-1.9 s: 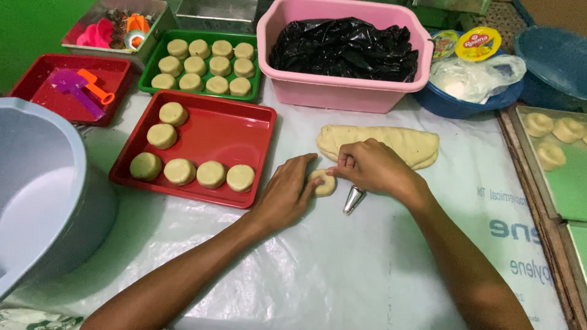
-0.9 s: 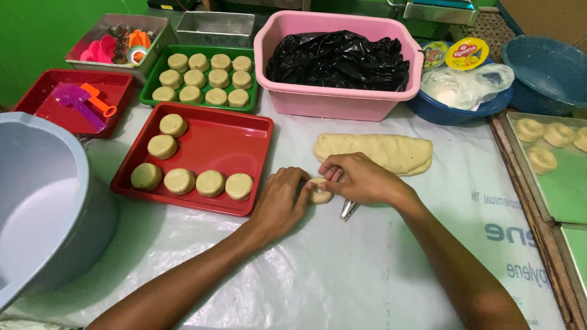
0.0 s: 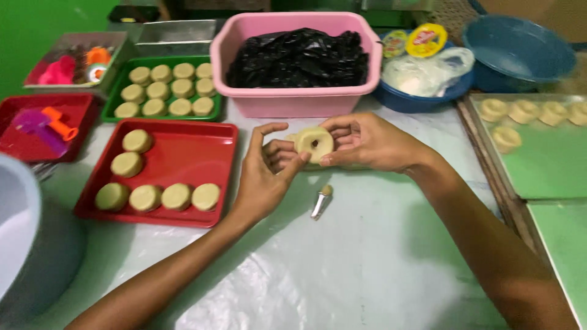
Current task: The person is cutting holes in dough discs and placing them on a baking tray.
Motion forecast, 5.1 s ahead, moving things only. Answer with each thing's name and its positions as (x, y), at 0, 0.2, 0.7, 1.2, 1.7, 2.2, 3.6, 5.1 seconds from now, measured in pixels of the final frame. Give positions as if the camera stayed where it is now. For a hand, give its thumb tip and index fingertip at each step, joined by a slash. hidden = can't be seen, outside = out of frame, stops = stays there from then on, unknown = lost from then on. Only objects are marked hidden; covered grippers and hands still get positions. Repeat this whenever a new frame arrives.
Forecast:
dough disc: (314, 145) (358, 139) (550, 124) (537, 149) (530, 151) (529, 150) hidden hidden
dough disc: (137, 141) (137, 141) (137, 141) (137, 141) (137, 141) (137, 141) (137, 141) (150, 139)
left hand: (305, 157)/(284, 127) (347, 150)/(327, 118) (493, 190)/(494, 164) (528, 225)/(545, 196) (509, 232)/(534, 199) (511, 233)/(531, 198) (268, 203)/(261, 200) (259, 192)/(262, 170)
right hand: (324, 165)/(312, 139) (365, 160)/(355, 134) (571, 120)/(559, 114) (547, 140)/(547, 137) (544, 146)/(546, 144) (547, 144)/(556, 152) (208, 178)/(205, 168) (153, 143)/(151, 127)

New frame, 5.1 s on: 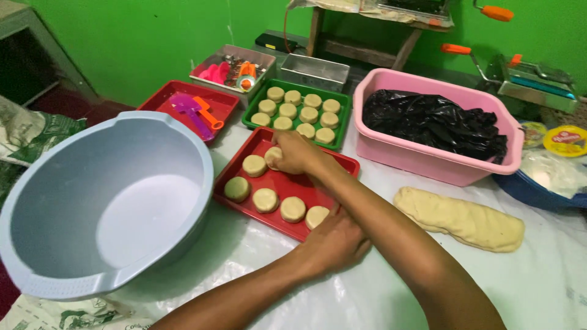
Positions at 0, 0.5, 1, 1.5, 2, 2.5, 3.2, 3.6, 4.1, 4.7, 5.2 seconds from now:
dough disc: (274, 158) (367, 181) (417, 243) (418, 243) (414, 241) stops
metal piping nozzle: (427, 272) (427, 272) (427, 272) (424, 271) (434, 255) (416, 231) (418, 232) (414, 233) (409, 233) stops
left hand: (369, 241)/(375, 220) (374, 248)/(369, 233) (396, 263)/(399, 217) (402, 261)/(404, 214) stops
right hand: (275, 162)/(277, 147) (360, 184)/(360, 158) (411, 243)/(406, 226) (429, 269)/(444, 262) (439, 262)/(434, 238) (430, 243)/(421, 223) (435, 238)/(421, 228) (426, 240)/(431, 239) (419, 240)/(422, 238) (422, 238)/(416, 237) (411, 240)/(423, 240)

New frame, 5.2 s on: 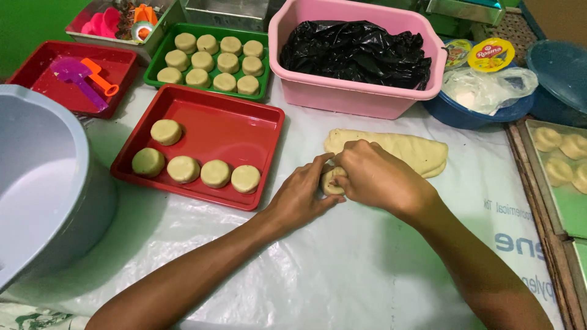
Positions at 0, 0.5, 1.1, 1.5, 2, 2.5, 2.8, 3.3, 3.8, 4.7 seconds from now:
metal piping nozzle: (338, 176) (339, 178) (335, 178) (336, 179) (337, 177) (337, 180) (336, 177) (338, 178) (340, 177) (365, 177)
left hand: (336, 201)/(333, 156) (336, 201)/(333, 158) (335, 201)/(333, 156) (336, 201)/(334, 157) (337, 201)/(333, 157) (336, 201)/(333, 158) (335, 202)/(335, 158) (336, 202)/(334, 156) (336, 201)/(334, 160) (346, 202)/(355, 168)
right hand: (339, 181)/(350, 179) (345, 184)/(344, 182) (338, 186)/(347, 182) (341, 188)/(334, 182) (340, 185)/(344, 180) (341, 190)/(336, 186) (337, 184)/(341, 182) (341, 186)/(349, 177) (345, 188)/(346, 178) (371, 185)/(385, 177)

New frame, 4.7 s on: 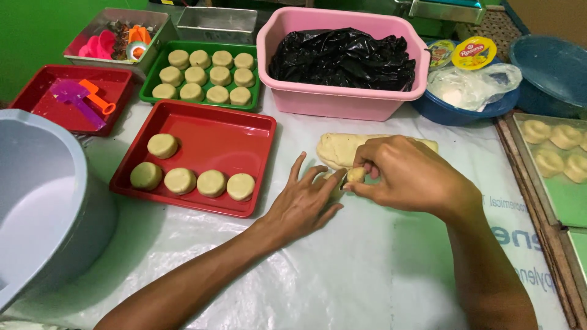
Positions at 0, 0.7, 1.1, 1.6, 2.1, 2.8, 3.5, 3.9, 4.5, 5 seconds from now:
dough disc: (334, 188) (335, 188) (333, 188) (336, 190) (336, 191) (331, 190) (331, 181) (344, 162) outside outside
metal piping nozzle: (351, 179) (362, 187) (363, 190) (359, 197) (361, 204) (353, 204) stops
left hand: (338, 204)/(344, 171) (335, 202)/(342, 171) (332, 202)/(335, 181) (347, 219)/(342, 173) (348, 227)/(340, 174) (323, 191)/(326, 175) (325, 180)/(307, 154) (329, 173)/(313, 144) (500, 258)/(513, 225) (578, 298)/outside
right hand: (357, 186)/(371, 178) (368, 193)/(384, 187) (366, 201)/(383, 192) (370, 201)/(375, 194) (367, 202)/(369, 196) (351, 186)/(350, 183) (337, 183)/(335, 174) (350, 167)/(346, 154) outside outside

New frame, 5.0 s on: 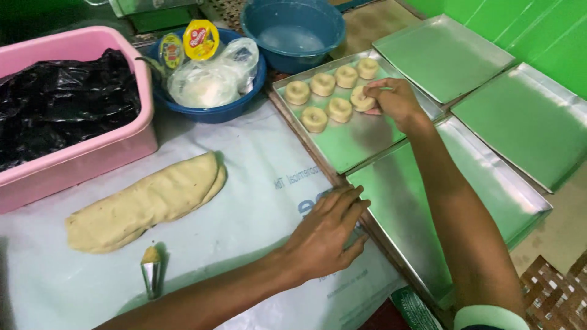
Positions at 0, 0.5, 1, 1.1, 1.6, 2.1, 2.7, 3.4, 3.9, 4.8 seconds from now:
dough disc: (363, 98) (363, 99) (344, 117) stops
dough disc: outside outside outside outside outside outside outside outside (154, 230) (171, 258)
metal piping nozzle: (151, 273) (151, 273) (151, 273) (151, 273) (151, 273) (151, 273) (146, 255) (147, 263) (148, 269) (157, 248)
left hand: (363, 238)/(367, 203) (352, 266)/(360, 224) outside/(229, 324) outside outside outside outside/(97, 306) outside/(100, 290) (135, 305)/(124, 275) (149, 274)/(141, 252)
right hand: (367, 89)/(366, 89) (373, 92)/(370, 93) (355, 61)/(354, 48) (320, 67)/(316, 53) outside outside outside outside (153, 229)/(141, 208) (171, 251)/(160, 237)

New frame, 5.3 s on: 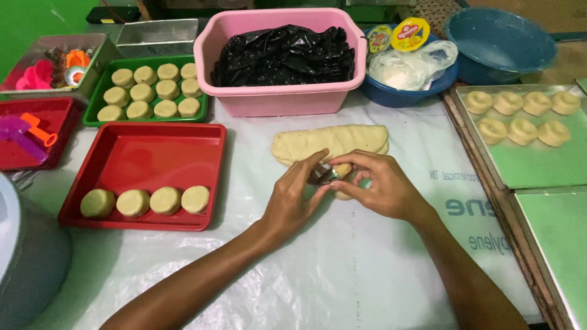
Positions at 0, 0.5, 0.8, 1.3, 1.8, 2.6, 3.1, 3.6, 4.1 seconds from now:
metal piping nozzle: (331, 172) (344, 169) (349, 172) (350, 177) (349, 182) (347, 183) (346, 179) (346, 182) (346, 186)
left hand: (329, 186)/(326, 151) (333, 206)/(330, 162) (330, 200)/(333, 166) stops
right hand: (335, 188)/(329, 164) (357, 176)/(352, 158) (357, 179)/(350, 163) (352, 183)/(345, 171) (353, 184)/(345, 177) (348, 186)/(342, 174) (345, 182)/(359, 174) (350, 187)/(347, 174) (346, 189)/(341, 181)

